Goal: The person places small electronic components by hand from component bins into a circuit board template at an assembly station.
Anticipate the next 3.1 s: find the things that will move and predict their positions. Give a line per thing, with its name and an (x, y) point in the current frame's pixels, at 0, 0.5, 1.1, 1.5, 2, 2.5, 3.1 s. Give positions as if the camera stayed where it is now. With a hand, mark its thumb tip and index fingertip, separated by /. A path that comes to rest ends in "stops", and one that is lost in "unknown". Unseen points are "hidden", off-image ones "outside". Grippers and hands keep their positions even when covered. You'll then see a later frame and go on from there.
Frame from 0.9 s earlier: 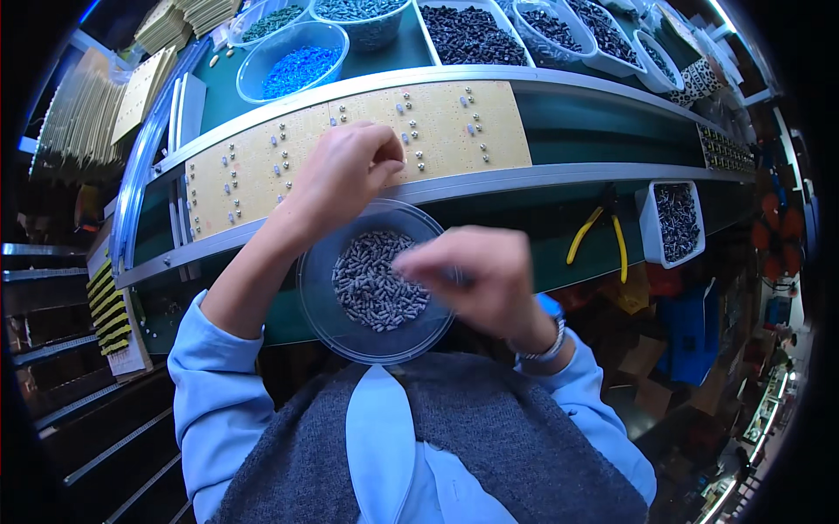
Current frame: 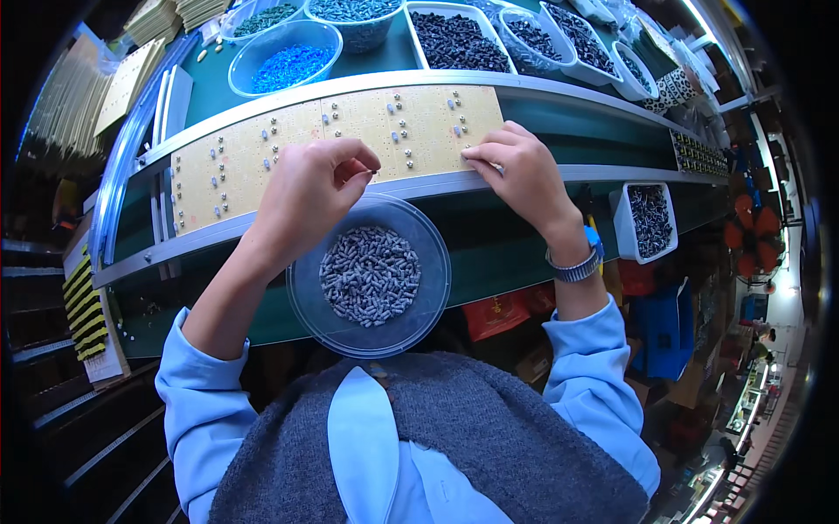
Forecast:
small gray cylindrical component: (375, 172) (392, 168) (394, 162) (396, 165) stops
left hand: (360, 179)/(368, 169) (379, 175)/(384, 167) (381, 169)/(385, 162) (383, 169)/(385, 165) (388, 171)/(383, 168) (377, 168)/(378, 141) (267, 293)/(266, 276)
right hand: (475, 156)/(476, 155) (467, 157)/(474, 158) (369, 278)/(370, 273) (363, 284)/(362, 280) (363, 293)/(360, 287) (364, 285)/(364, 279) (319, 298)/(317, 296)

